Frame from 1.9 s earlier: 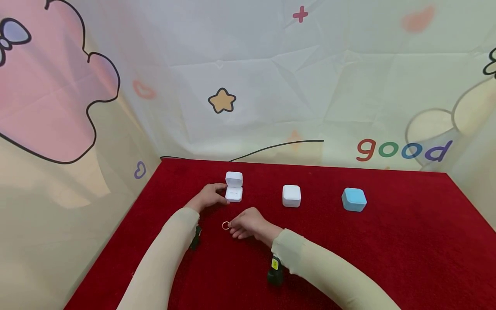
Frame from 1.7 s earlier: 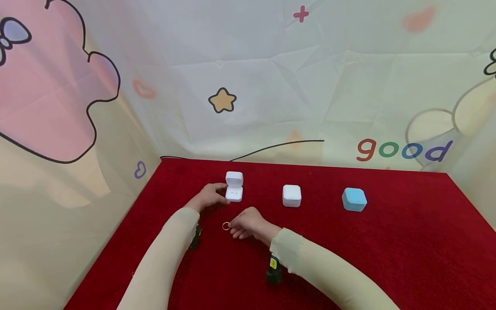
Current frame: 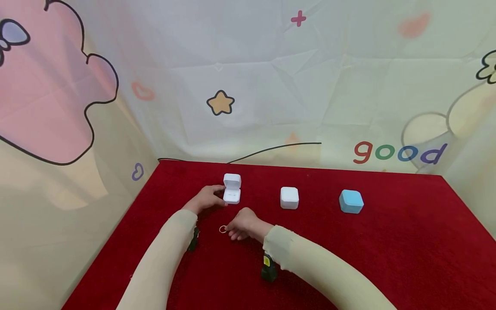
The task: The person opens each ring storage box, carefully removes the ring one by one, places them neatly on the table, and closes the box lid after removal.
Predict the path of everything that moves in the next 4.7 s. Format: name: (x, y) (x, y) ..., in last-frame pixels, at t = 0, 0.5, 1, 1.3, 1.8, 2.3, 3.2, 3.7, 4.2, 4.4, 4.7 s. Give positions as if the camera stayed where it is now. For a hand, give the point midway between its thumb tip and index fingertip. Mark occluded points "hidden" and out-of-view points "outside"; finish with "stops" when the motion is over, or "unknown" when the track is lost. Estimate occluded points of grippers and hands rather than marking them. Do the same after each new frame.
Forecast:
right hand: (230, 226) (230, 225) (236, 212) (242, 199) (245, 182) (242, 178) (239, 175) (239, 177) stops

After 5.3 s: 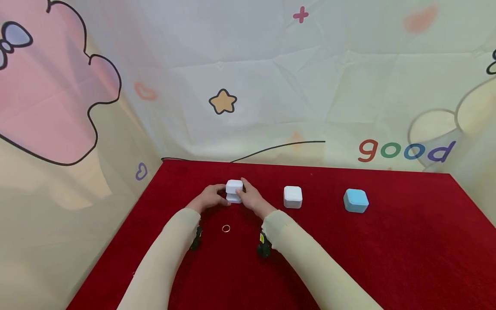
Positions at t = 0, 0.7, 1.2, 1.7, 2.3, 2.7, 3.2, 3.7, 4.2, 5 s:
left hand: (234, 193) (234, 193) (234, 192) (234, 192) (234, 192) (234, 192) (234, 192) (234, 192) (232, 190) (221, 186)

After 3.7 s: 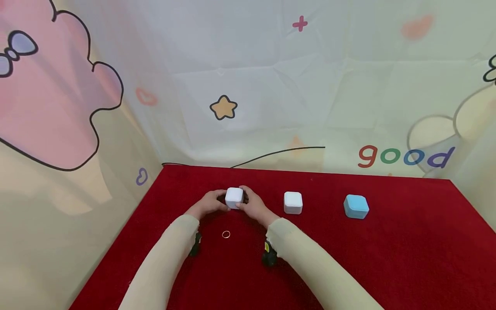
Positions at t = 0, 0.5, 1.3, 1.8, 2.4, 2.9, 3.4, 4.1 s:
left hand: (234, 197) (232, 195) (221, 190) (215, 190) (213, 194) (233, 196) (260, 195) (281, 190)
right hand: (241, 193) (242, 193) (249, 197) (254, 202) (268, 204) (286, 202) (301, 191) (303, 188)

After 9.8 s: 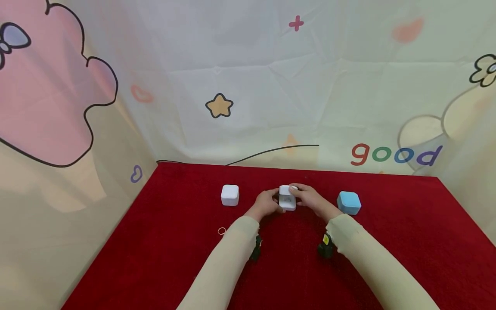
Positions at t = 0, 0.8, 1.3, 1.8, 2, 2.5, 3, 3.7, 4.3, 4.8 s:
right hand: (289, 186) (289, 184) (289, 183) (288, 182) (288, 182) (289, 182) (294, 180) (301, 182) (293, 196) (289, 199)

